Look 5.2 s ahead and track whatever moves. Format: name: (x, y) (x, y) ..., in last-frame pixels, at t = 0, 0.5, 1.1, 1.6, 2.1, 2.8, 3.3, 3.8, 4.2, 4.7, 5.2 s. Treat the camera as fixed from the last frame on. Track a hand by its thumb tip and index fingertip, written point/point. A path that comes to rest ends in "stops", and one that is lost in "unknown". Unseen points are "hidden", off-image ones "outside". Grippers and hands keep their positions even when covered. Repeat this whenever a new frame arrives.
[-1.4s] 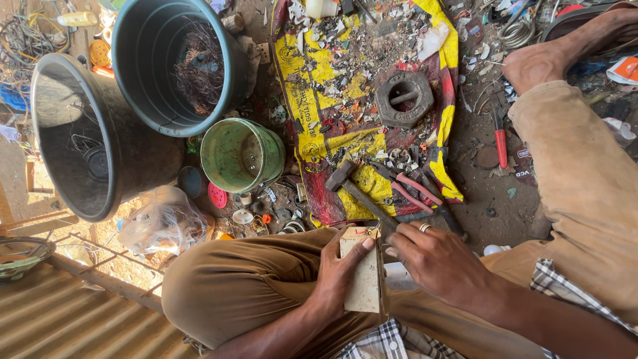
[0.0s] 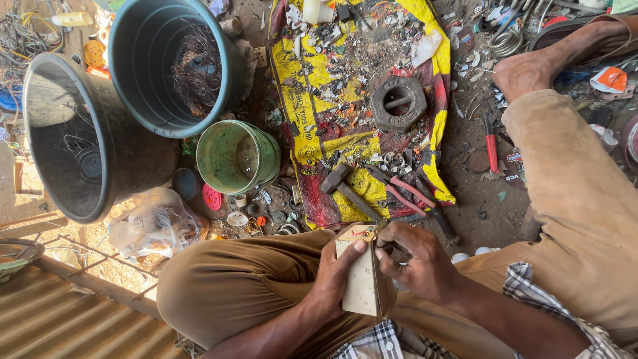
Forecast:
beige electronic box with red writing: (364, 271) (373, 271) (378, 263) (370, 255) (366, 253) (359, 254) (360, 250) (363, 255) (363, 256) (359, 252) (356, 244)
small screwdriver: (391, 246) hidden hidden hidden (416, 248) hidden hidden (405, 243) (404, 239) (401, 239) (389, 240)
left hand: (362, 243)/(371, 235) (375, 265)/(379, 233) (366, 253)/(371, 229) (352, 249)/(356, 211) (339, 250)/(357, 214) (355, 241)/(359, 219) (350, 247)/(340, 210) (358, 249)/(338, 211) (364, 254)/(341, 216) (366, 256)/(339, 213) (366, 259)/(338, 215)
right hand: (377, 253)/(384, 245) (379, 256)/(381, 246) (461, 148)/(460, 139) (421, 213)/(417, 165) (415, 284)/(381, 249) (428, 228)/(412, 223) (414, 260)/(409, 235) (401, 247)/(400, 237) (397, 244)/(398, 233) (392, 242)/(392, 233) (399, 245)/(391, 236)

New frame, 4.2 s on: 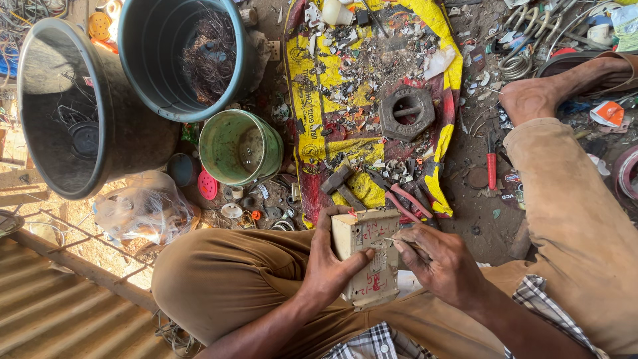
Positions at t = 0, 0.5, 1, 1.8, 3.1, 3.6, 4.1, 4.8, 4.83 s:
beige electronic box with red writing: (366, 255) (363, 251) (360, 243) (365, 242) (359, 248) (358, 248) (365, 247) (361, 253) (361, 253)
small screwdriver: (408, 243) (405, 244) (391, 243) (393, 244) hidden hidden (390, 247) stops
left hand: (368, 254)/(348, 213) (370, 256)/(346, 210) (368, 259)/(345, 212) (371, 264)/(348, 215) (368, 255)/(343, 212) (368, 256)/(343, 215) (373, 269)/(350, 220) (371, 263)/(346, 222) (370, 264)/(346, 221)
right hand: (401, 248)/(402, 237) (396, 245)/(396, 236) (401, 249)/(393, 239) (392, 246)/(382, 241) (391, 238)/(379, 231) (393, 241)/(386, 233) (388, 253)/(387, 263) (385, 251)/(386, 246) (385, 250)/(387, 246)

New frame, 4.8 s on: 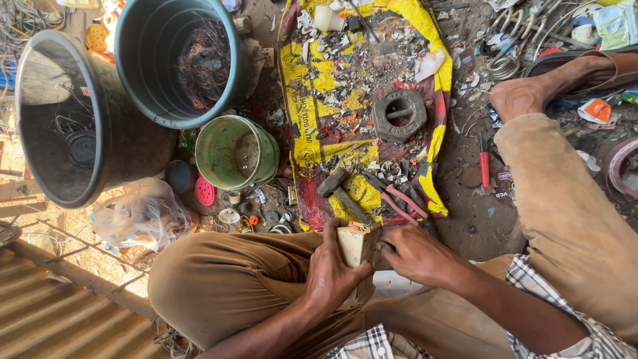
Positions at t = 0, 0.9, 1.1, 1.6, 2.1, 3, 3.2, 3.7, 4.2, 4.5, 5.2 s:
left hand: (367, 263)/(342, 223) (366, 258)/(340, 218) (367, 261)/(343, 217) (364, 253)/(338, 214) stops
right hand: (382, 249)/(384, 245) (381, 244)/(389, 245) (384, 246)/(387, 246) (392, 239)/(383, 236) (393, 237)/(387, 234) (389, 240)/(386, 235) (387, 238)/(385, 233) (381, 241)/(381, 233) (394, 234)/(390, 232) (388, 237)/(387, 235) (389, 237)/(388, 234)

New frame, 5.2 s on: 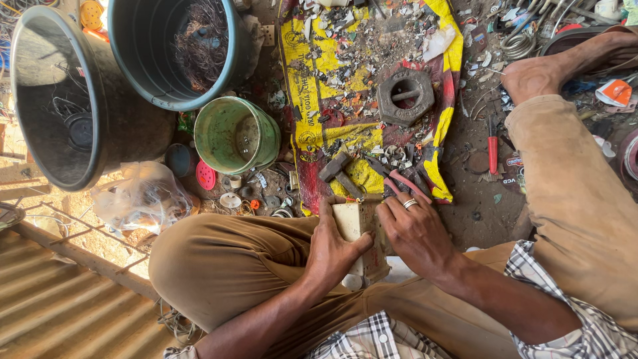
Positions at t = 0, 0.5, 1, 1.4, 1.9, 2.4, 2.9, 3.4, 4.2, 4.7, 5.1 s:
beige electronic box with red writing: (361, 237) (362, 236) (364, 237) (368, 235) (372, 232) (370, 236) (364, 233) (363, 217) (371, 215) (356, 213) (364, 208)
small screwdriver: hidden hidden (392, 220) (407, 205) (567, 33) (421, 227) (414, 229) (396, 225) hidden hidden hidden
left hand: (369, 236)/(341, 198) (371, 236)/(344, 199) (371, 235)/(346, 201) (368, 230)/(345, 200) (366, 231)/(353, 200) (368, 229)/(351, 192) (368, 233)/(347, 193) (373, 240)/(344, 190) (375, 245)/(347, 189) (368, 229)/(340, 186) (373, 235)/(346, 183)
right hand: (393, 221)/(391, 218) (401, 224)/(395, 215) (385, 224)/(385, 208) (404, 204)/(407, 197) (557, 44)/(543, 22) (416, 231)/(417, 220) (409, 233)/(411, 225) (398, 230)/(390, 227) (391, 222)/(376, 221) (395, 222)/(396, 220) (391, 218)/(390, 223)

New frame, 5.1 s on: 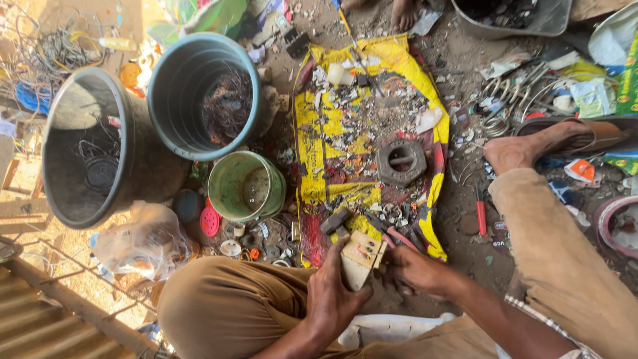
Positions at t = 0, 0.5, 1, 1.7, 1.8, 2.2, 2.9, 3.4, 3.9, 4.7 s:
beige electronic box with red writing: (361, 259) (354, 264) (358, 259) (361, 275) (361, 273) (362, 273) (358, 273) (359, 276) (357, 273) (354, 273)
small screwdriver: hidden hidden hidden (409, 255) (408, 252) (410, 247) (415, 252) (401, 260) (401, 263) (391, 264)
left hand: (368, 285)/(345, 234) (365, 276)/(340, 237) (368, 278)/(344, 233) (362, 271)/(344, 244) (361, 269)/(345, 248) (356, 265)/(344, 246) (351, 267)/(339, 244) (353, 268)/(341, 244) (354, 270)/(340, 242) (357, 275)/(340, 242)
right hand: (385, 272)/(384, 277) (391, 276)/(383, 265) (392, 270)/(387, 259) (403, 257)/(390, 241) (406, 258)/(394, 236) (408, 251)/(396, 243) (419, 258)/(415, 246) (404, 266)/(404, 251) (396, 265)/(403, 250) (393, 274)/(392, 257)

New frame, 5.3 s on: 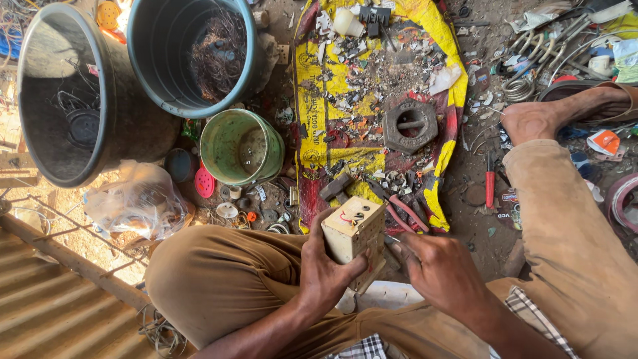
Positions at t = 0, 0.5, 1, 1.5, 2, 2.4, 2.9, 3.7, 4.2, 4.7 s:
beige electronic box with red writing: (356, 239) (352, 240) (365, 232) (360, 233) (365, 229) (360, 233) (357, 228) (346, 234) (346, 238) (363, 243)
left hand: (365, 255)/(339, 208) (359, 253)/(334, 210) (367, 263)/(347, 209) (367, 260)/(344, 209) (370, 258)/(350, 206) (371, 257)/(346, 208) (362, 257)/(343, 206) (347, 250)/(333, 206) (349, 242)/(345, 211) (366, 251)/(353, 212)
right hand: (402, 250)/(400, 239) (402, 252)/(394, 233) (392, 241)/(378, 243) (396, 250)/(389, 242) (383, 243)/(373, 242) (396, 254)/(390, 246) (374, 238)/(369, 241) (389, 252)/(402, 260) (387, 241)/(401, 250) (406, 259)/(403, 249)

